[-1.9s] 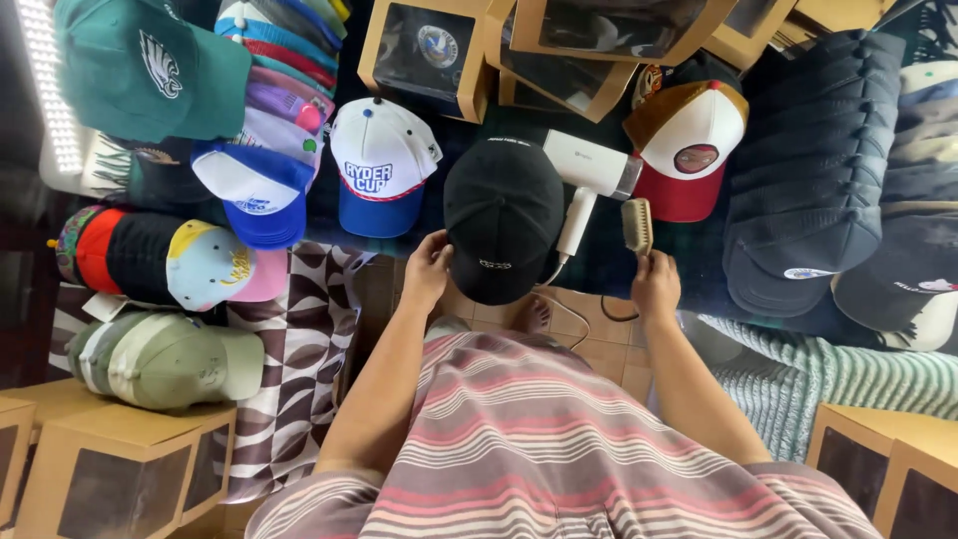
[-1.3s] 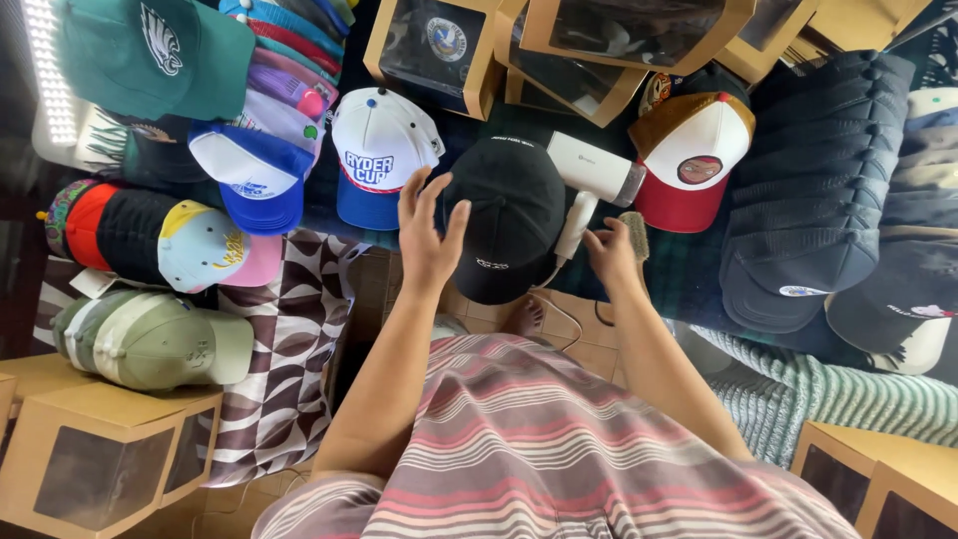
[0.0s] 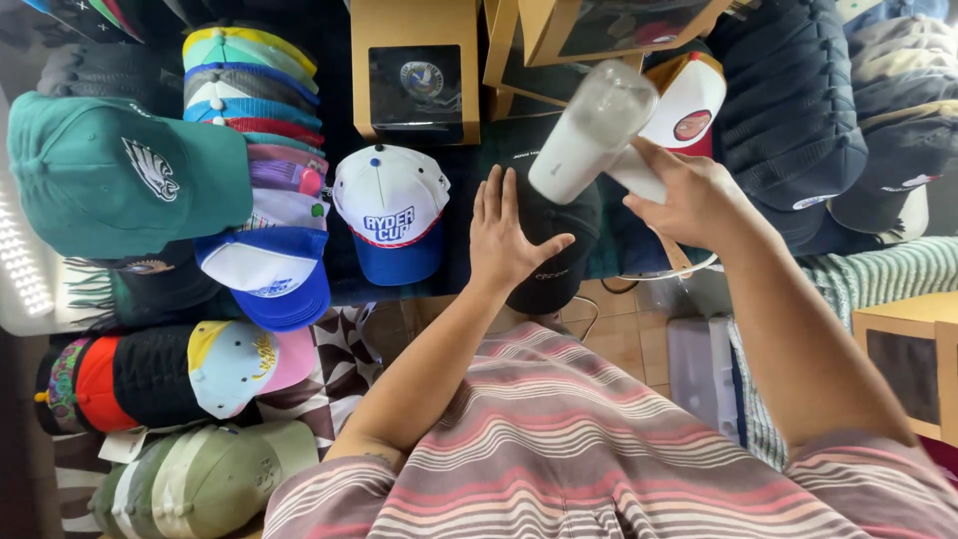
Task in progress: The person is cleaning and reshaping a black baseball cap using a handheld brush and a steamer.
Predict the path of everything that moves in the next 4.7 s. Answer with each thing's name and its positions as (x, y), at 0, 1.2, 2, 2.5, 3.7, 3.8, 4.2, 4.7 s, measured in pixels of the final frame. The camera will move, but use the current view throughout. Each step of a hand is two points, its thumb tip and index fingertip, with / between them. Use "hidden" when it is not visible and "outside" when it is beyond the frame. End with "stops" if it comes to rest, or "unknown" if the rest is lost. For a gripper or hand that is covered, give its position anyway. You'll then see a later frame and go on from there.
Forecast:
white handheld steamer: (597, 138) (554, 136) (577, 137) (642, 130) (672, 209) (667, 192) (663, 226) (659, 227)
right hand: (633, 199)/(637, 143) (604, 184)/(595, 135) (621, 187)/(616, 131) (664, 180)/(663, 147) (671, 252)/(671, 237) (670, 233)/(666, 223) (661, 258)/(656, 257) (661, 260)/(656, 258)

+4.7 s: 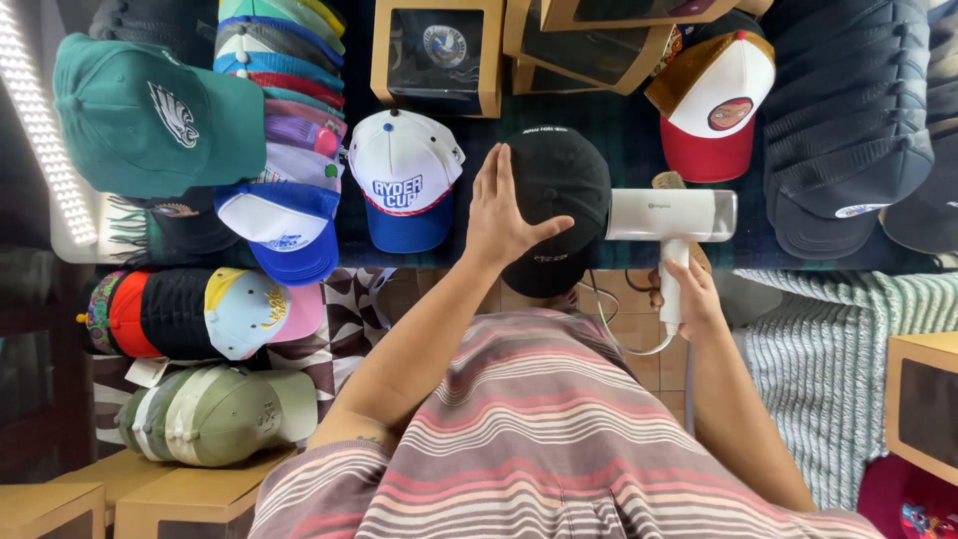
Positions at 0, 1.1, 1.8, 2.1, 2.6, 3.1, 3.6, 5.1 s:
white handheld steamer: (672, 222) (664, 229) (684, 185) (679, 200) (686, 187) (673, 177) (527, 143) (443, 128)
left hand: (571, 227)/(501, 147) (571, 228)/(501, 147) (571, 228)/(501, 147) (572, 228)/(502, 148) (570, 228)/(501, 148) (562, 239)/(509, 153) (570, 208)/(501, 147) (435, 154)/(437, 155)
right hand: (670, 257)/(666, 255) (660, 267)/(656, 264) (675, 235)/(674, 225) (678, 240)/(674, 231) (683, 235)/(683, 224) (666, 246)/(679, 210) (548, 248)/(551, 175) (539, 154)/(539, 129)

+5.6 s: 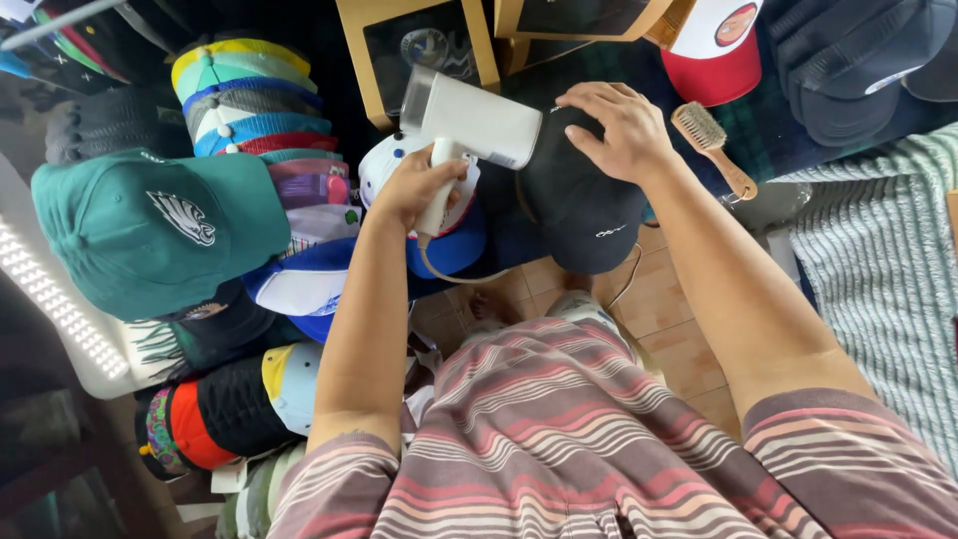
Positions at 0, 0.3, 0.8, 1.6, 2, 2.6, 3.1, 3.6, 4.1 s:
white handheld steamer: (467, 126) (462, 137) (469, 121) (462, 188) (465, 185) (483, 234) (508, 261) (531, 275) (543, 280)
left hand: (466, 160)/(460, 161) (464, 173)/(462, 170) (469, 160)/(466, 153) (475, 221)/(466, 225) (479, 220)/(474, 226) (502, 264)/(491, 257) (539, 281)/(528, 281) (568, 290)/(560, 290) (576, 290)/(566, 289)
right hand: (572, 125)/(559, 98) (571, 122)/(558, 97) (571, 124)/(558, 99) (570, 122)/(558, 96) (572, 121)/(561, 95) (571, 121)/(561, 93) (576, 124)/(555, 98) (560, 148)/(533, 140) (562, 144)/(535, 132)

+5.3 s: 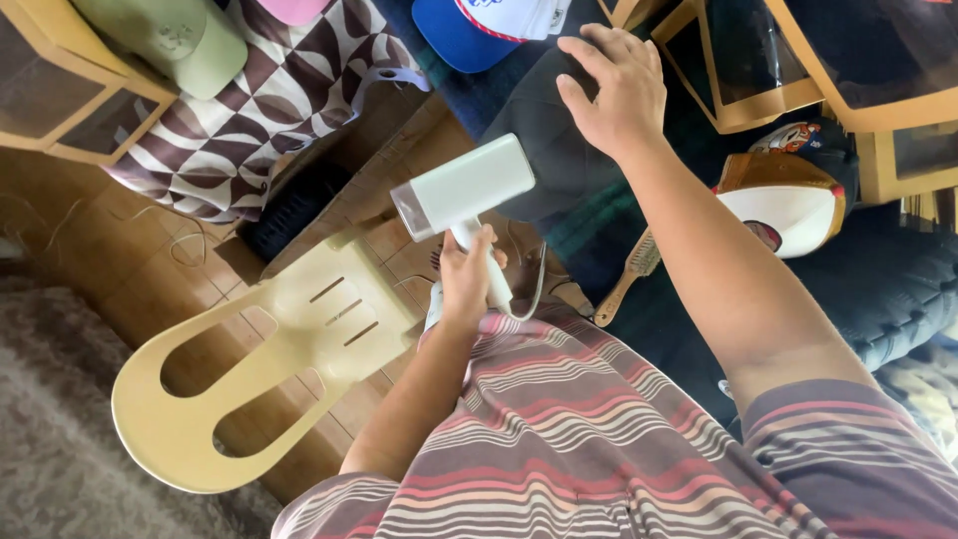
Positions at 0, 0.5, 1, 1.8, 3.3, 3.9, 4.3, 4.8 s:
white handheld steamer: (464, 193) (462, 187) (482, 214) (521, 243) (518, 79) (533, 105) (506, 99) (442, 118)
left hand: (485, 223)/(479, 225) (492, 220)/(489, 224) (528, 241)/(522, 233) (572, 274)/(557, 251) (521, 146)/(489, 138) (520, 167)/(496, 120) (496, 161)/(476, 127) (454, 178)/(447, 169)
right hand: (566, 73)/(562, 45) (565, 62)/(560, 37) (565, 62)/(562, 39) (568, 60)/(561, 37) (583, 45)/(568, 34) (582, 44)/(564, 35) (561, 63)/(555, 32) (558, 67)/(552, 36)

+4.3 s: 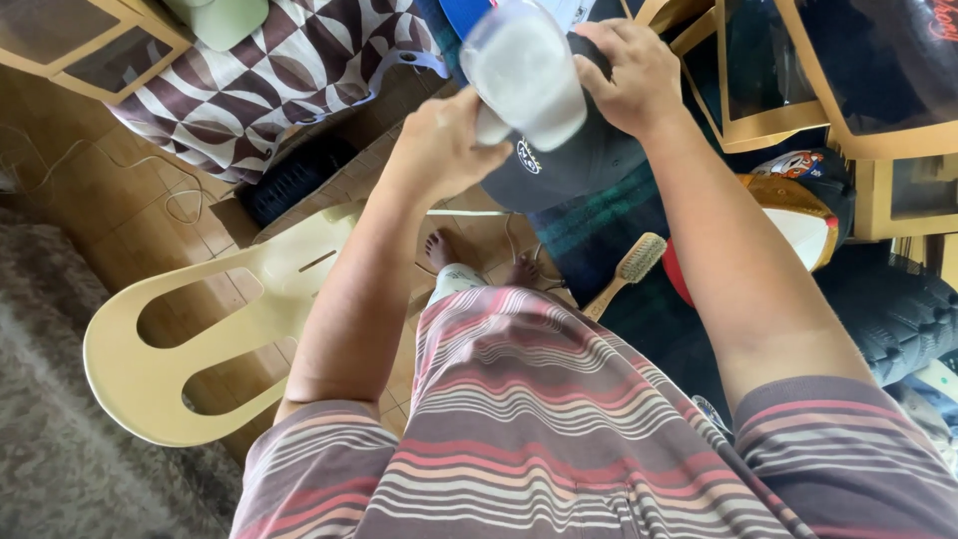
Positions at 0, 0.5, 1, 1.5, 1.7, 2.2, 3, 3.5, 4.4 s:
white handheld steamer: (522, 81) (456, 90) (452, 153) (448, 107) (446, 138) (452, 87) (452, 163) (527, 249) (448, 108)
left hand: (504, 142)/(489, 106) (460, 152)/(455, 144) (463, 193)/(460, 191) (457, 161)/(450, 155) (453, 188)/(446, 181) (459, 145)/(455, 138) (466, 209)/(457, 215) (508, 270)/(504, 254) (463, 160)/(459, 149)

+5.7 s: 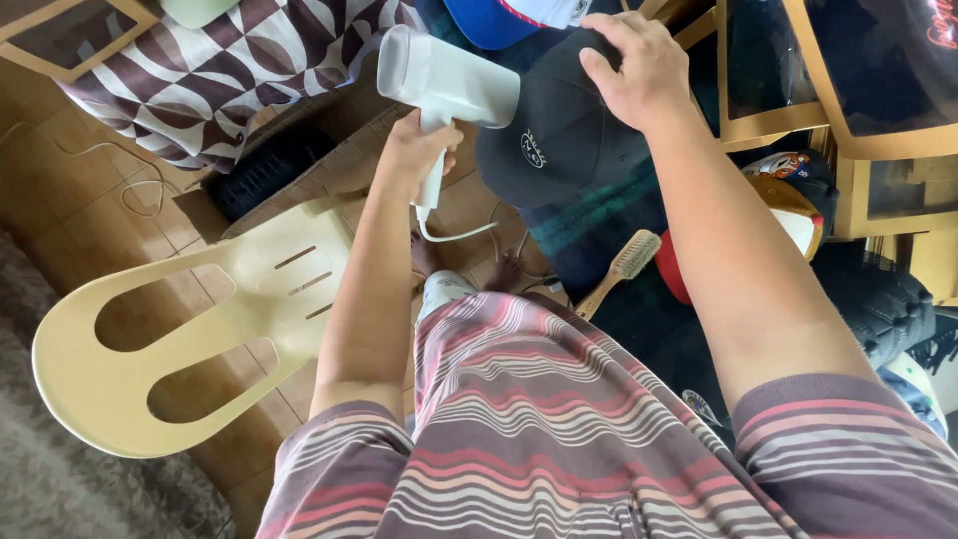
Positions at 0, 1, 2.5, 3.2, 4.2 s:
white handheld steamer: (446, 87) (525, 238) (650, 246) (647, 200) (672, 173)
left hand: (459, 138)/(452, 130) (511, 266)/(501, 249) (586, 124)/(606, 66) (554, 149)/(592, 70) (549, 143)/(568, 29)
right hand: (591, 48)/(589, 18) (626, 52)/(614, 30) (612, 256)/(657, 241) (597, 212)/(654, 207) (609, 183)/(651, 186)

